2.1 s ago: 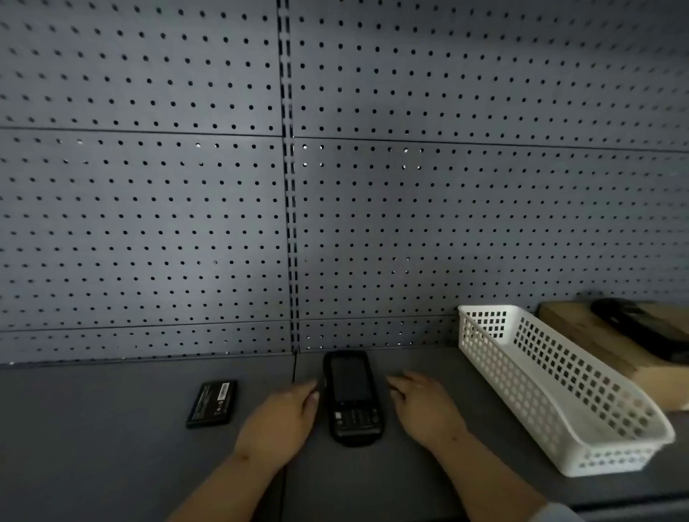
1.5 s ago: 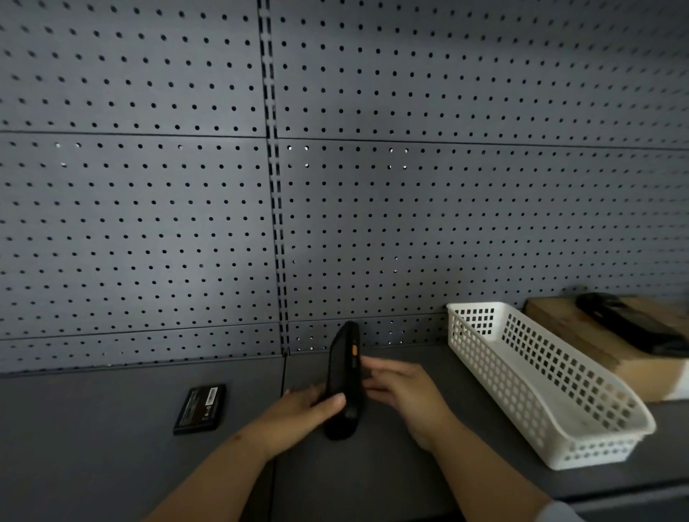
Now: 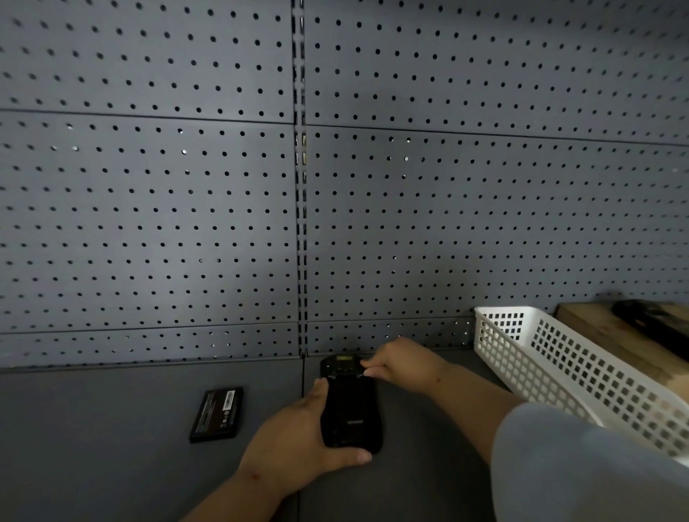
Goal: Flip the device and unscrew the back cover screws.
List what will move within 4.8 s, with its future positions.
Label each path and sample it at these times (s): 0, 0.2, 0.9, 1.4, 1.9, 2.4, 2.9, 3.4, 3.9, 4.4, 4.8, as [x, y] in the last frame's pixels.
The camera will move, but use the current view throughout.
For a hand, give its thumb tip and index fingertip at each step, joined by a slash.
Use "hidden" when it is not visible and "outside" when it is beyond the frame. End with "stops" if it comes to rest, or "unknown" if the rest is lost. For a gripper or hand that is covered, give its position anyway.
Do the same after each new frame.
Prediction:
left hand: [375, 460]/[330, 364] [371, 451]/[334, 362] [367, 455]/[333, 363] [375, 459]/[334, 361] [359, 408]/[339, 367] [326, 364]/[332, 353] [329, 364]/[334, 353] [330, 367]/[329, 354] [333, 362]/[337, 346] [352, 467]/[324, 367] [352, 454]/[323, 368]
right hand: [365, 369]/[361, 357] [364, 365]/[361, 355] [370, 361]/[368, 359] [365, 360]/[367, 361] [363, 359]/[360, 358] [366, 361]/[360, 350] [363, 361]/[358, 351] [365, 361]/[368, 361] [365, 360]/[362, 358] [355, 370]/[343, 362] [351, 362]/[343, 368]

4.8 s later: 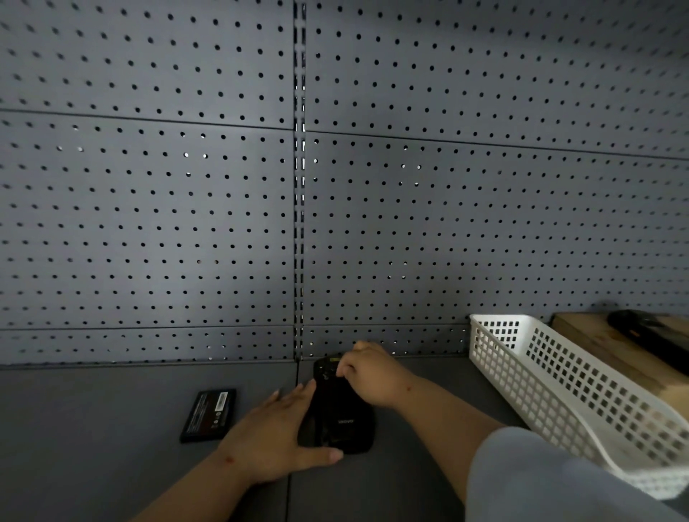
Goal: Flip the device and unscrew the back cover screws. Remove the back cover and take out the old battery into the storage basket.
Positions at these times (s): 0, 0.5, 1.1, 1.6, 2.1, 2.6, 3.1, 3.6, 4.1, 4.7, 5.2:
black back cover: [343, 410] [343, 410] [343, 410] [343, 410] [343, 410] [343, 410] [343, 410] [343, 410] [344, 409] [345, 393] [442, 429]
left hand: [342, 457]/[316, 372] [342, 457]/[317, 372] [344, 460]/[320, 371] [340, 465]/[325, 369] [318, 373]/[321, 351] [322, 370]/[332, 353] [325, 365]/[333, 351] [337, 375]/[332, 347] [346, 453]/[317, 369] [346, 457]/[321, 370] [347, 460]/[317, 373]
right hand: [345, 366]/[337, 372] [342, 365]/[351, 386] [348, 363]/[334, 366] [345, 365]/[341, 371] [360, 364]/[350, 352] [355, 357]/[347, 363] [362, 354]/[350, 361] [351, 368]/[344, 353] [343, 377]/[334, 367] [332, 352]/[338, 355] [422, 393]/[424, 386]

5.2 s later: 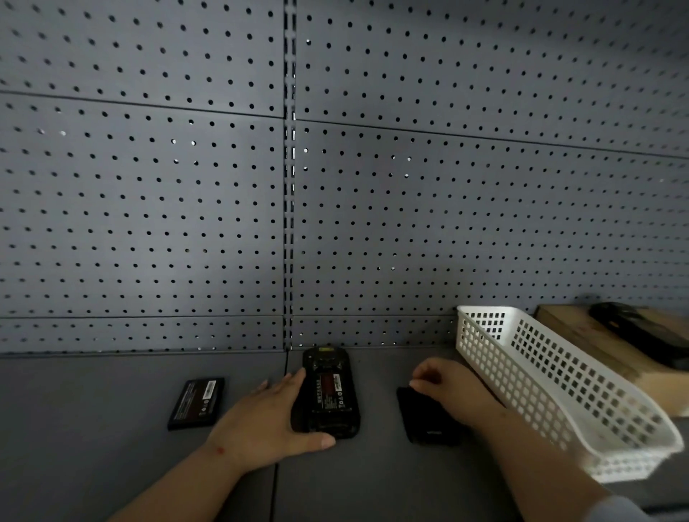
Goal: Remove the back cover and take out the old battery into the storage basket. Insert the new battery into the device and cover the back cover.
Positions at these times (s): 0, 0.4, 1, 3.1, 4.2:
black back cover: [427, 415] [444, 408] stops
black labeled battery: [331, 392] [331, 392] [330, 391] [527, 370] [524, 371]
right hand: [409, 381]/[411, 375] [350, 388]/[350, 344] [337, 404]/[336, 362] [510, 343]/[520, 338] [350, 441]/[351, 370]

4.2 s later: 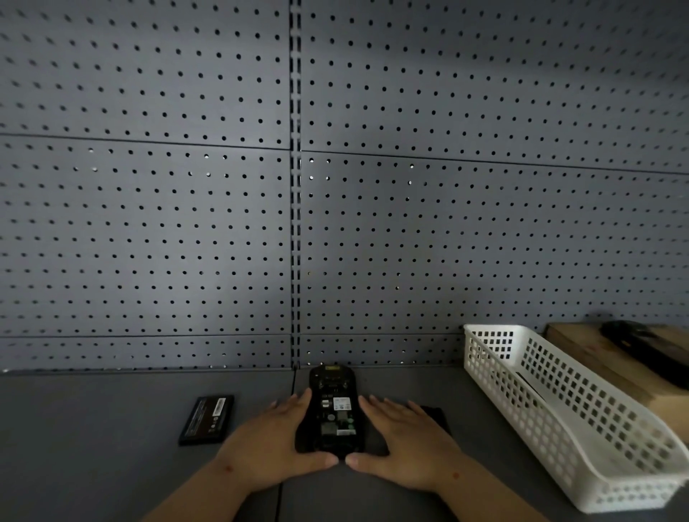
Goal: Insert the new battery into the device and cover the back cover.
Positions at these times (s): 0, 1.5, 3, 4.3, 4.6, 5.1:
black back cover: [436, 417] [436, 417] hidden [420, 437] [418, 417] [324, 382]
black labeled battery: [207, 419] [334, 410] [332, 408] [332, 414] stops
left hand: [335, 462]/[311, 381] [341, 429]/[330, 389] [328, 430]/[324, 402] [324, 458]/[329, 410] [322, 459]/[315, 382] [332, 452]/[315, 370]
right hand: [352, 460]/[356, 389] [352, 460]/[356, 390] [348, 428]/[342, 402] [422, 469]/[415, 390] [419, 447]/[418, 378] [336, 390]/[340, 359]

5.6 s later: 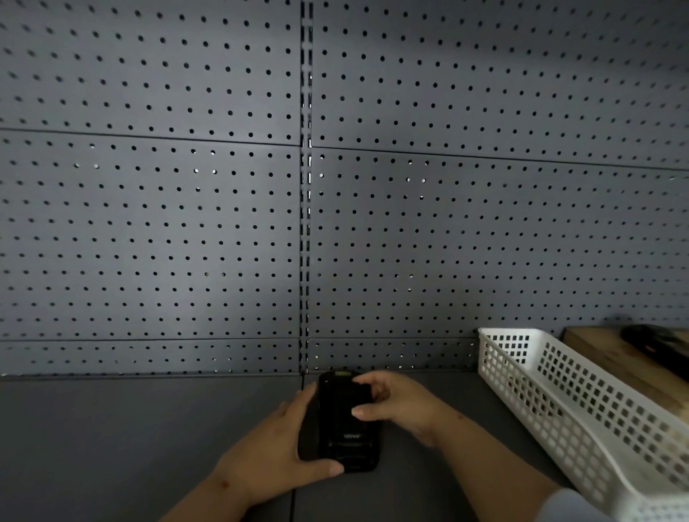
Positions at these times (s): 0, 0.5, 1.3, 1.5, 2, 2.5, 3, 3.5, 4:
left hand: [344, 472]/[324, 375] [341, 474]/[352, 416] [343, 470]/[353, 419] [344, 469]/[353, 417] [344, 469]/[355, 418] [342, 467]/[338, 376] [336, 468]/[338, 385] [337, 476]/[333, 395] [350, 435]/[332, 382]
right hand: [350, 415]/[349, 383] [348, 420]/[351, 379] [353, 417]/[355, 380] [346, 413]/[355, 382] [350, 411]/[356, 383] [352, 410]/[356, 383] [354, 410]/[356, 381] [354, 409]/[356, 383] [361, 375]/[366, 355]

